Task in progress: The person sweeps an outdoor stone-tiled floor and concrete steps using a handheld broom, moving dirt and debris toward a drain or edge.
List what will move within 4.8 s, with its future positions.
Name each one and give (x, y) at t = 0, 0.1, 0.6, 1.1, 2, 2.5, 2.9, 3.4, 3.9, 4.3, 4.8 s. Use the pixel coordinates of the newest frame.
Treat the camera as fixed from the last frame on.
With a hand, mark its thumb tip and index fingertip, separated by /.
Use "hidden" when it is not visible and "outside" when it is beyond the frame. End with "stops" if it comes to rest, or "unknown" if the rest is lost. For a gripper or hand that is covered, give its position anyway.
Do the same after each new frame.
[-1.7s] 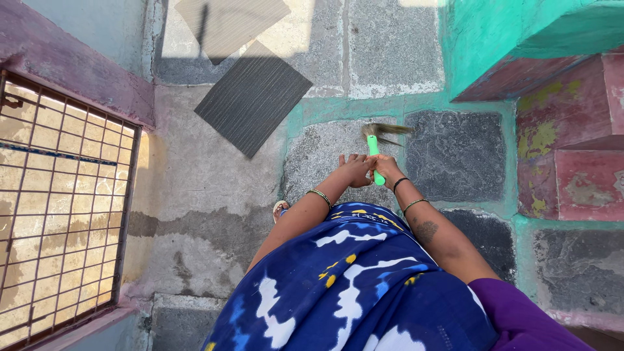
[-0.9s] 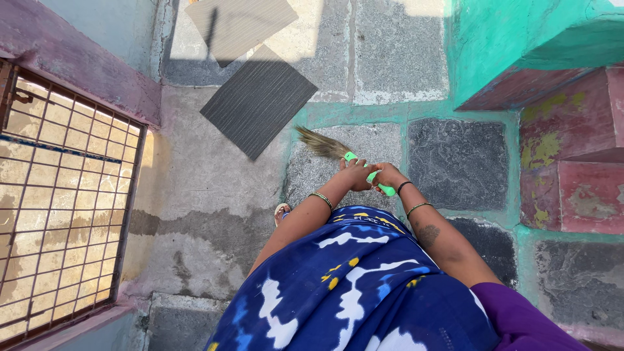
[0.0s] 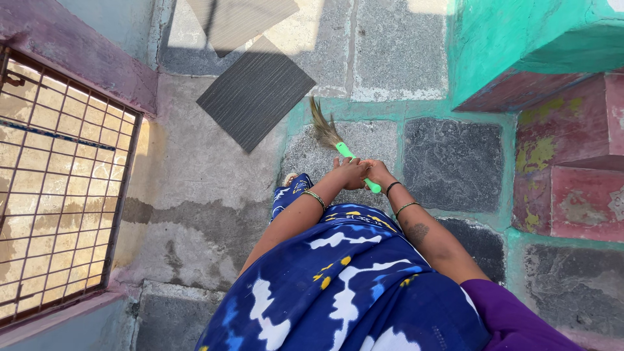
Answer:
grass broom with green handle: (343, 149) (351, 143) (402, 94) (367, 126) (367, 99) (329, 47) (365, 76) (332, 50) (369, 17) (358, 30) (293, 23)
left hand: (366, 190)/(368, 165) (364, 188)/(368, 163) (369, 168)/(379, 143) (359, 150)/(374, 126) (347, 118)/(357, 95) (332, 106)/(344, 82) (333, 110)/(346, 85) (333, 96)/(344, 72) (348, 70)/(354, 44) (352, 54)/(353, 31) (353, 52)/(342, 21)
right hand: (360, 170)/(356, 165) (364, 170)/(362, 161) (381, 143)/(390, 129) (353, 131)/(354, 129) (350, 104)/(349, 98) (333, 86)/(331, 80) (348, 95)/(349, 88) (334, 80)/(333, 74) (358, 52)/(358, 44) (350, 48)/(347, 46) (340, 49)/(336, 50)

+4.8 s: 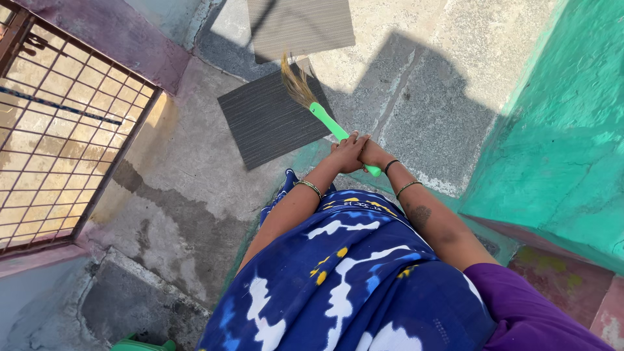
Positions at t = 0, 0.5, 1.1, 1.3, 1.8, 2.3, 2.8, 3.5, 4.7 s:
grass broom with green handle: (320, 112) (344, 125) (347, 148) (309, 185) (241, 248) (318, 265) (318, 272) (386, 280) outside
left hand: (365, 172)/(368, 135) (360, 178)/(356, 153) (331, 203)/(320, 179) (323, 226)/(311, 200) (317, 276)/(302, 252) (313, 297)/(296, 275) (343, 305)/(327, 281) (405, 335)/(386, 312) outside
right hand: (355, 158)/(353, 155) (366, 166)/(359, 156) (341, 171)/(337, 160) (314, 205)/(309, 201) (300, 268)/(288, 254) (327, 279)/(327, 275) (339, 291)/(344, 288) (388, 301)/(379, 284) outside

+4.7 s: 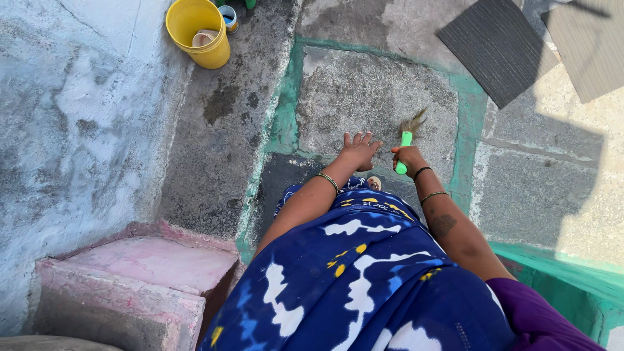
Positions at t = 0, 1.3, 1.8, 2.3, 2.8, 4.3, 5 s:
grass broom with green handle: (407, 138) (291, 164) (313, 101) (301, 159) (299, 91) (251, 99) (285, 40)
left hand: (369, 169)/(380, 142) (324, 177)/(314, 150) (339, 180)/(327, 158) (341, 169)/(327, 146) (319, 164)/(309, 131) (271, 147)/(272, 115) (291, 74)/(295, 47)
right hand: (392, 155)/(390, 148) (351, 169)/(337, 173) (352, 148)/(341, 142) (356, 164)/(344, 168) (334, 124)/(326, 122) (289, 140)/(284, 131) (314, 69)/(304, 68)

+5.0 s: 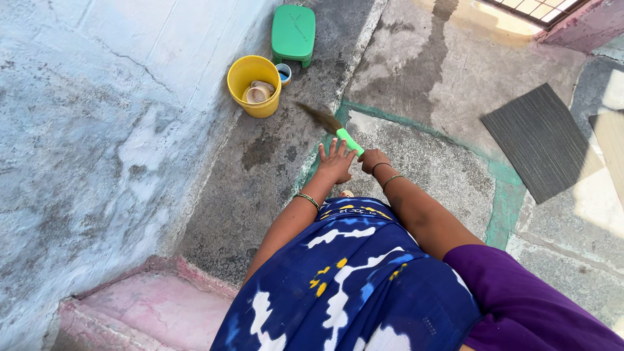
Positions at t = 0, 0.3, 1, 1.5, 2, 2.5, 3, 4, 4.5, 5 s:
grass broom with green handle: (343, 135) (389, 92) (362, 85) (381, 26) (366, 42) outside outside (507, 24) outside outside
left hand: (347, 176)/(356, 151) (362, 159)/(370, 131) (369, 109)/(380, 91) (359, 81)/(375, 56) (347, 58)/(364, 38) (359, 43)/(379, 16) (402, 2)/outside outside outside outside
right hand: (367, 167)/(357, 162) (374, 137)/(373, 129) (374, 121)/(370, 114) (366, 72)/(367, 67) (358, 72)/(357, 67) (377, 31)/(378, 30) (400, 23)/(401, 26) (488, 7)/(488, 15) outside outside

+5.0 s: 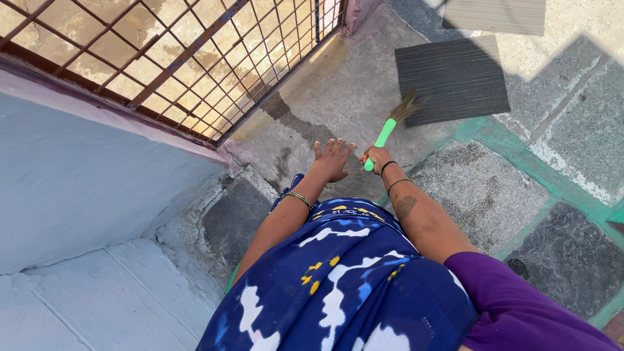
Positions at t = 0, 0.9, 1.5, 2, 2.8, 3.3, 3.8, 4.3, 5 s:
grass broom with green handle: (389, 126) (406, 135) (415, 150) (506, 220) (543, 228) (557, 168) (581, 268) outside outside
left hand: (346, 175)/(352, 145) (368, 191)/(386, 168) (423, 213)/(450, 191) (465, 240)/(491, 234) (509, 236)/(534, 235) (536, 220)/(572, 224) (548, 233)/(576, 249) (577, 259)/(610, 273) (596, 336)/outside
right hand: (364, 151)/(366, 149) (378, 176)/(382, 173) (416, 194)/(417, 186) (476, 238)/(478, 240) (513, 227)/(509, 229) (527, 203)/(530, 199) (555, 254)/(551, 256) (585, 247)/(592, 253) (590, 339)/(592, 336)

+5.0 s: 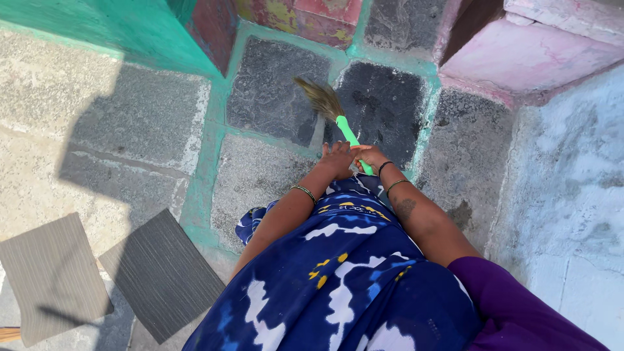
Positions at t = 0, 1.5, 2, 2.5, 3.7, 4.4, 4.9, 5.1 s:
grass broom with green handle: (342, 123) (418, 40) outside outside outside outside outside outside
left hand: (351, 175)/(358, 149) (378, 84)/(397, 57) (382, 53)/(387, 17) (397, 34)/(396, 1) outside outside outside outside
right hand: (353, 157)/(349, 149) (390, 73)/(391, 69) (381, 37)/(383, 19) (387, 27)/(386, 36) outside outside outside outside

